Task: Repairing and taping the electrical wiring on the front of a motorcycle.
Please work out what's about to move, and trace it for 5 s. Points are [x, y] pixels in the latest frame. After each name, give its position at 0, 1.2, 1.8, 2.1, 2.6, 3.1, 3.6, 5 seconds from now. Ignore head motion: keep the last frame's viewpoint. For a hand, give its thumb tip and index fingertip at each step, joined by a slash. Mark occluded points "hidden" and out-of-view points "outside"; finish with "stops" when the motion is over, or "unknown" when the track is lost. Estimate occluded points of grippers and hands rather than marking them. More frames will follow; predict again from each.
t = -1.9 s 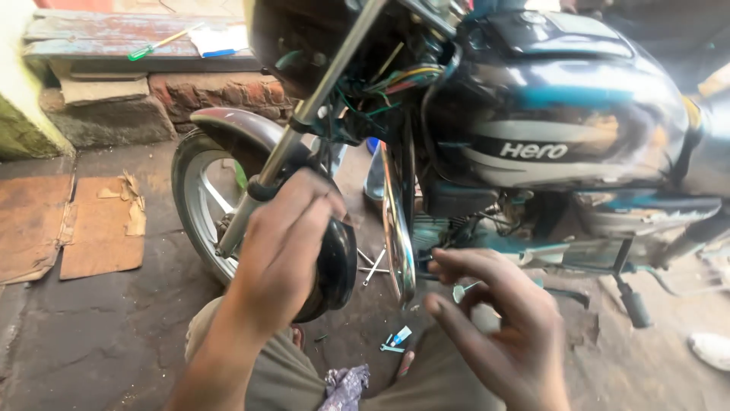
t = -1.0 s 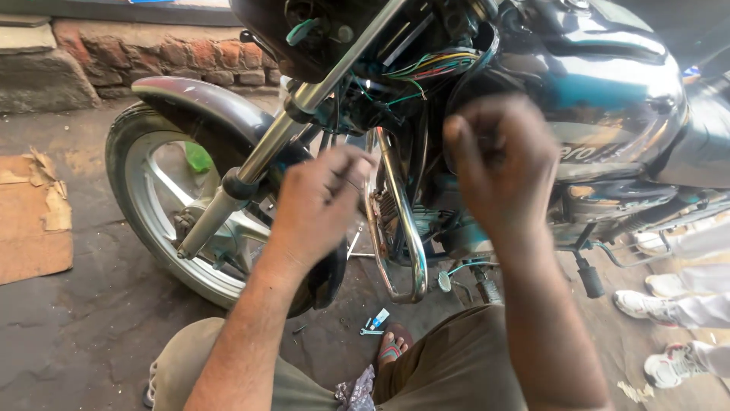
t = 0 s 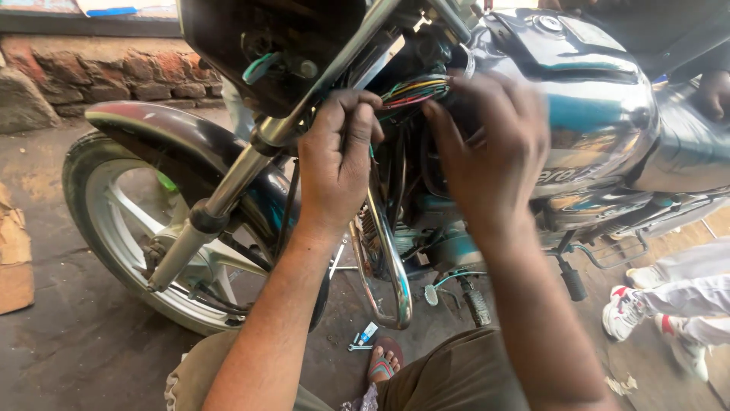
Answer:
short white wire piece: hidden hidden [403, 124] [403, 128] [398, 132] [398, 136] [405, 149] [389, 130]
multicolored wire bundle: [415, 91] [430, 89] [413, 90] [416, 91] [407, 83] [405, 88] [389, 91] [434, 77]
left hand: [375, 113]/[384, 113] [409, 111]/[409, 93] [407, 112]/[395, 111] [407, 114]/[395, 80] [401, 109]/[388, 82] [399, 110]/[392, 92] [398, 119]/[405, 99] [401, 123]/[403, 100]
right hand: [427, 104]/[440, 92] [452, 114]/[452, 113] [452, 92]/[432, 76] [445, 106]/[422, 84] [442, 99]/[428, 84] [441, 100]/[421, 82] [446, 88]/[434, 86] [472, 102]/[480, 100]

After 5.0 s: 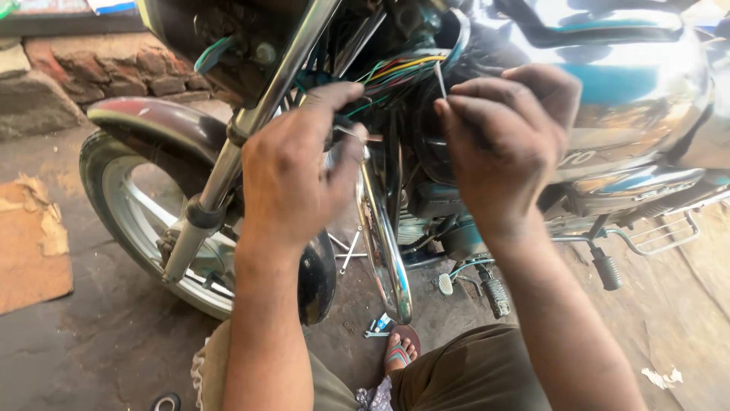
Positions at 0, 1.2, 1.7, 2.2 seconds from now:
short white wire piece: [351, 132] [421, 106] stops
multicolored wire bundle: [401, 71] [379, 71] stops
left hand: [364, 124]/[366, 98] [412, 113]/[418, 95] [411, 112]/[423, 92] [419, 120]/[426, 88]
right hand: [447, 98]/[453, 96] [422, 102]/[429, 97] [433, 111]/[438, 85] [443, 93]/[442, 96]

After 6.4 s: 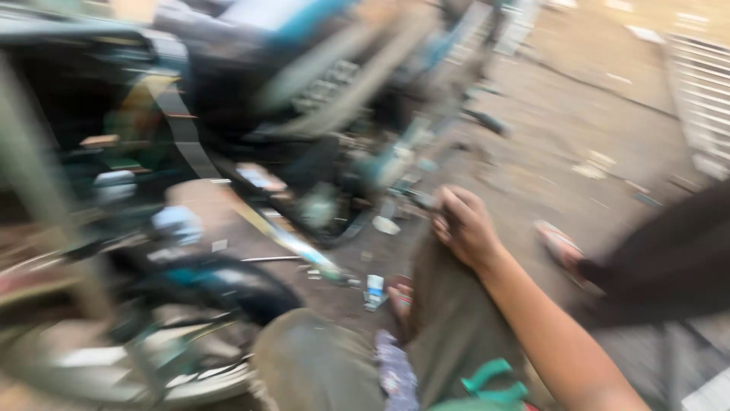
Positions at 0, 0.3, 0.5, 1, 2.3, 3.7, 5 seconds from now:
black electrical tape roll: hidden outside [103, 348] hidden [208, 246] [63, 180] hidden
short white wire piece: hidden [181, 172] [181, 172] [197, 207] [176, 177] [175, 205] hidden
right hand: [444, 194]/[434, 209] [333, 213]/[319, 211] [233, 178]/[202, 169] [214, 236]/[180, 209] [244, 238]/[234, 223] [140, 165]/[108, 185] [154, 191]/[158, 184]

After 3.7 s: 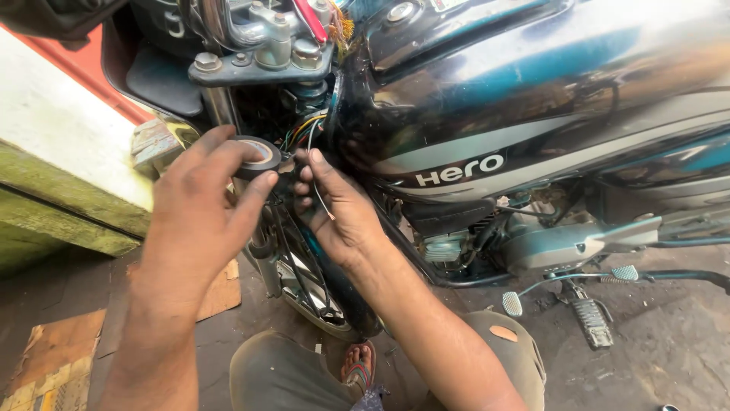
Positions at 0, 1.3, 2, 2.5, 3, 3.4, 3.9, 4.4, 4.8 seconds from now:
black electrical tape roll: [253, 155] hidden [340, 152] [340, 156] [289, 165] [308, 158] [327, 165] [307, 161] [306, 161]
left hand: [269, 175]/[254, 153] [357, 148]/[329, 135] [289, 146]/[296, 137] [321, 172]/[319, 148] [284, 169]/[271, 155] [302, 157]/[296, 130] [342, 188]/[347, 154] [301, 152]/[301, 148] [316, 157]/[309, 153]
right hand: [317, 153]/[297, 155] [315, 176]/[322, 171] [308, 159]/[308, 159] [312, 158]/[308, 161] [313, 163]/[308, 168] [307, 174]/[312, 166] [297, 186]/[310, 196] [314, 174]/[315, 165] [324, 154]/[320, 145]

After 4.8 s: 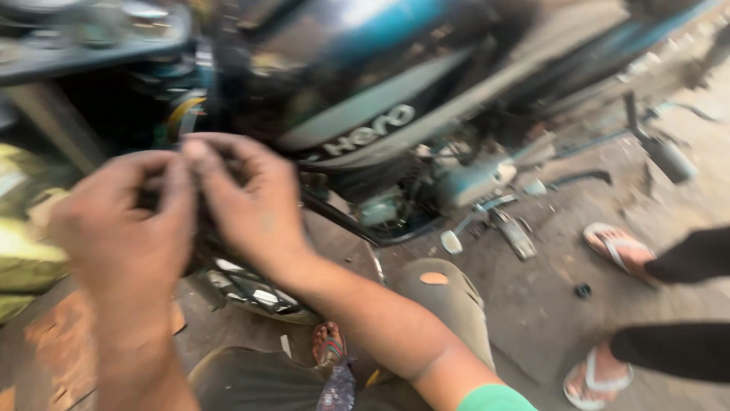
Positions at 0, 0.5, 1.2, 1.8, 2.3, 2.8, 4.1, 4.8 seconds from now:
black electrical tape roll: [178, 164] [175, 166] [150, 191] [170, 202] [173, 177] [188, 186] [159, 186] [161, 198]
short white wire piece: hidden [195, 205] [194, 219] hidden hidden [209, 213] [166, 179] hidden
left hand: [185, 157]/[176, 155] [174, 185]/[169, 165] [136, 211]/[143, 191] [189, 171]/[153, 149] [173, 179]/[160, 174] [183, 200]/[146, 165] [161, 192]/[144, 201] [170, 207]/[148, 192]
right hand: [197, 151]/[192, 139] [198, 157]/[187, 155] [198, 165]/[181, 175] [203, 161]/[175, 161] [204, 159]/[161, 157] [212, 170]/[177, 162] [197, 161]/[168, 166] [190, 160]/[163, 158]

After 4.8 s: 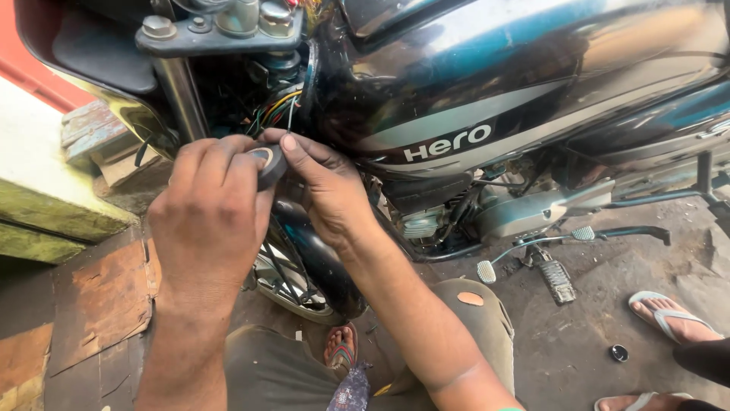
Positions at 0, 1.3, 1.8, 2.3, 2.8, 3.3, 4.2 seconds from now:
short white wire piece: hidden [272, 154] [250, 168] hidden hidden hidden hidden
left hand: [267, 174]/[256, 157] outside [249, 316]/[248, 275] [257, 172]/[256, 152] [267, 148]/[270, 129] [245, 127]/[253, 110] [247, 142]/[237, 120]
right hand: [290, 139]/[264, 134] [269, 182]/[270, 172] [262, 192]/[264, 175] [262, 171]/[260, 156] [281, 159]/[283, 137] [276, 154]/[271, 143] [274, 148]/[270, 142]

